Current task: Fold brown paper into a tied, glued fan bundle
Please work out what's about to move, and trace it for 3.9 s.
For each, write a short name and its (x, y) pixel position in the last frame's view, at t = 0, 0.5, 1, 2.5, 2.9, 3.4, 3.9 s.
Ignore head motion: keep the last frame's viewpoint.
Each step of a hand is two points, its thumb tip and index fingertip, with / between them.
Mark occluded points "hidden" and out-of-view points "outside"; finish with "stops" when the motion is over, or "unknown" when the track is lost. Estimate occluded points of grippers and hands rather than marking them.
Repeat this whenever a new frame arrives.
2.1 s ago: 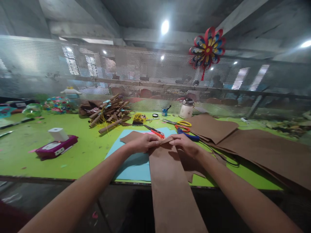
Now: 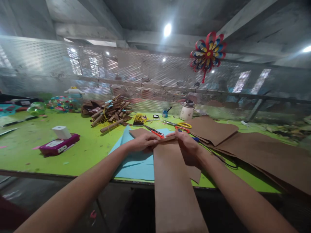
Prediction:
long brown paper strip: (174, 184) (155, 188) (134, 160) (163, 196) (161, 197) (161, 191) (173, 185)
right hand: (173, 135)/(167, 140) (165, 146)/(162, 144) (165, 151)/(161, 152) (171, 153)/(167, 154) (172, 155)/(169, 156) (170, 154)/(164, 152) (166, 146)/(163, 146)

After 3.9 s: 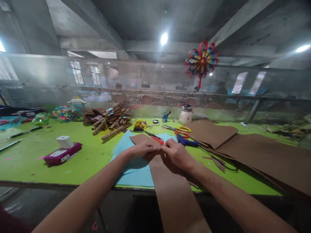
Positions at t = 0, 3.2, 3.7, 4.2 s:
long brown paper strip: (174, 191) (171, 172) (160, 198) (160, 199)
left hand: (159, 148)/(153, 156) (158, 155)/(157, 156) (159, 155)/(157, 157) (156, 155)/(157, 156)
right hand: (166, 151)/(163, 151) (164, 156)/(162, 156) (165, 156)/(166, 157) (169, 157)/(169, 158)

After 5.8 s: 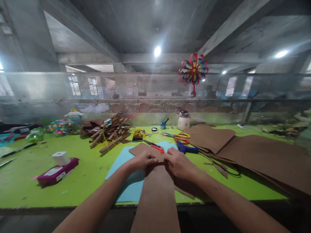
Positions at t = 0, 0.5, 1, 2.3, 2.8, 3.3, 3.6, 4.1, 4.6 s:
long brown paper strip: (158, 196) (163, 205) (169, 207) hidden hidden (173, 204) (171, 204) (175, 210) (169, 205)

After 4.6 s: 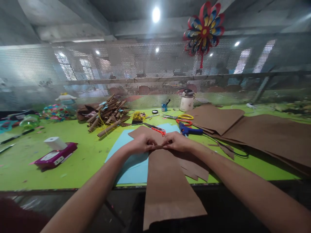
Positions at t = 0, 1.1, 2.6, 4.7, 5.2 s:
long brown paper strip: (169, 184) (164, 182) (165, 156) (143, 146) (179, 198)
left hand: (158, 147)/(156, 150) (149, 148)/(151, 150) (151, 144)/(152, 142) unknown
right hand: (164, 148)/(162, 148) (171, 148)/(170, 150) (164, 143)/(162, 144) (165, 152)/(162, 156) (176, 177)/(168, 177)

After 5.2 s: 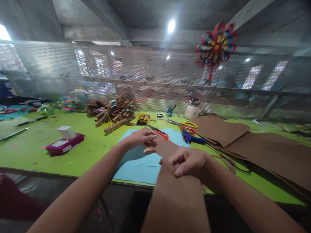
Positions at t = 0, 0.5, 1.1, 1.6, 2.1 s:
long brown paper strip: (177, 199) (164, 192) (165, 189) stops
left hand: (157, 137)/(159, 137) (161, 149)/(160, 152) (159, 148)/(158, 151) (161, 149)/(159, 149) (158, 150)/(159, 151)
right hand: (177, 178)/(168, 179) (165, 150)/(167, 152) (171, 150)/(169, 151) (170, 150)/(168, 152) (178, 153)/(171, 152)

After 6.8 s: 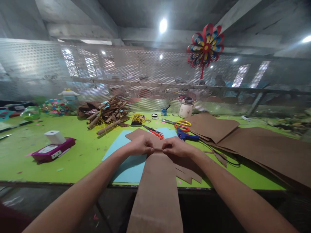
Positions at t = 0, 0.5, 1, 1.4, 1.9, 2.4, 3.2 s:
long brown paper strip: (158, 190) (162, 192) (161, 192) (162, 192) (176, 183) (174, 182) (167, 187)
left hand: (153, 150)/(152, 152) (157, 151)/(155, 152) (154, 151)/(154, 152) (150, 153)/(154, 154) (154, 145)/(152, 150) (158, 144)/(153, 150) (159, 147)/(155, 152)
right hand: (164, 151)/(163, 153) (161, 152)/(160, 153) (169, 153)/(166, 153) (174, 158)/(167, 155) (171, 147)/(167, 148) (169, 144)/(164, 146) (161, 146)/(165, 151)

